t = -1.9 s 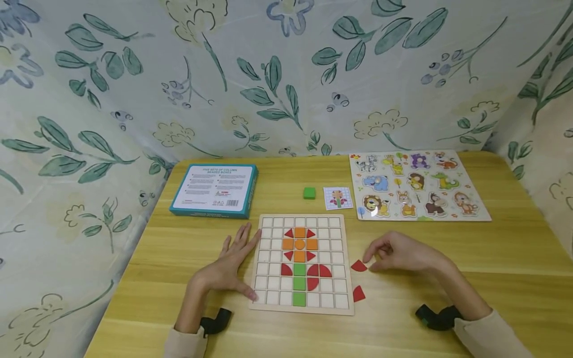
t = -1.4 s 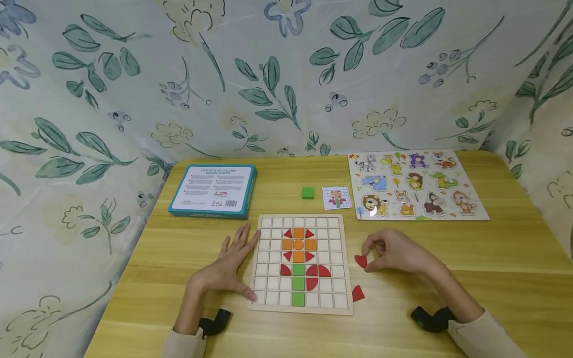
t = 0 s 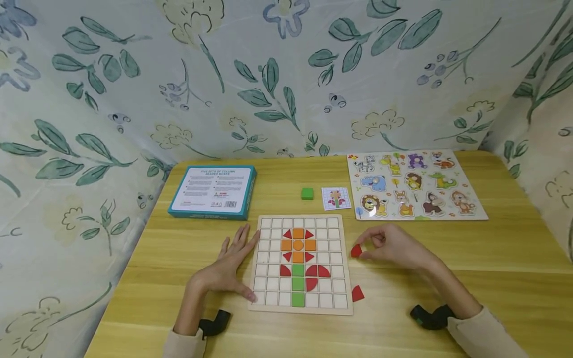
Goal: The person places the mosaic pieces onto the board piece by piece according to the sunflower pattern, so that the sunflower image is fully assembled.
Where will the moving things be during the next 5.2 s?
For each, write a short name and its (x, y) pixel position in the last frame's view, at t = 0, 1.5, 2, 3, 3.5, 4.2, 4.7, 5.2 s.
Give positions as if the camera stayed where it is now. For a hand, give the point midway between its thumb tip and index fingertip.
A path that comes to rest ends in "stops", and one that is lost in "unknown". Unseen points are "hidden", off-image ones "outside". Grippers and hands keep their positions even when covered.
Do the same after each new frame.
red quarter-circle mosaic piece: (356, 251) (274, 270) stops
red quarter-circle mosaic piece: (357, 294) (357, 294) (357, 294) (356, 295) (362, 276) (365, 273) (367, 267) (359, 269)
right hand: (362, 254) (276, 273) (277, 273) (359, 279) (369, 271) (370, 275) (376, 271) (364, 272)

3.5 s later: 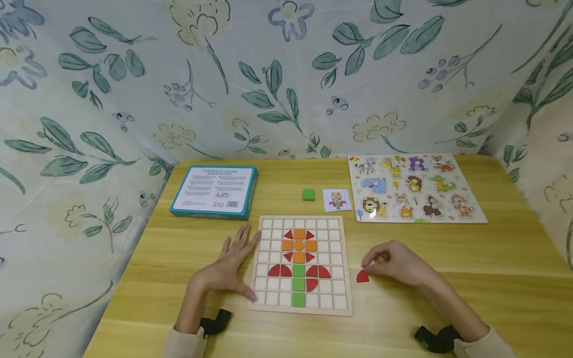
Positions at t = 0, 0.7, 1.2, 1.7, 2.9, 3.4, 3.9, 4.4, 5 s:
red quarter-circle mosaic piece: (363, 276) (365, 273) (367, 267) (360, 269) (339, 260) (286, 283) stops
right hand: (369, 272) (370, 275) (376, 272) (365, 273) (345, 265) (292, 288) (287, 288) (288, 289) (291, 290)

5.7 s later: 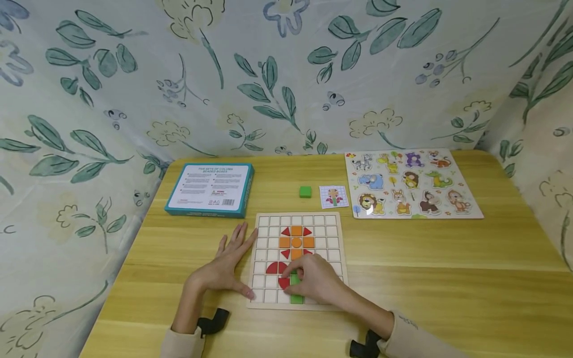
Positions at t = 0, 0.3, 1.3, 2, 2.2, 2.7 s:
right hand: (287, 287) (286, 286) (285, 284) (301, 268) (318, 257) unknown

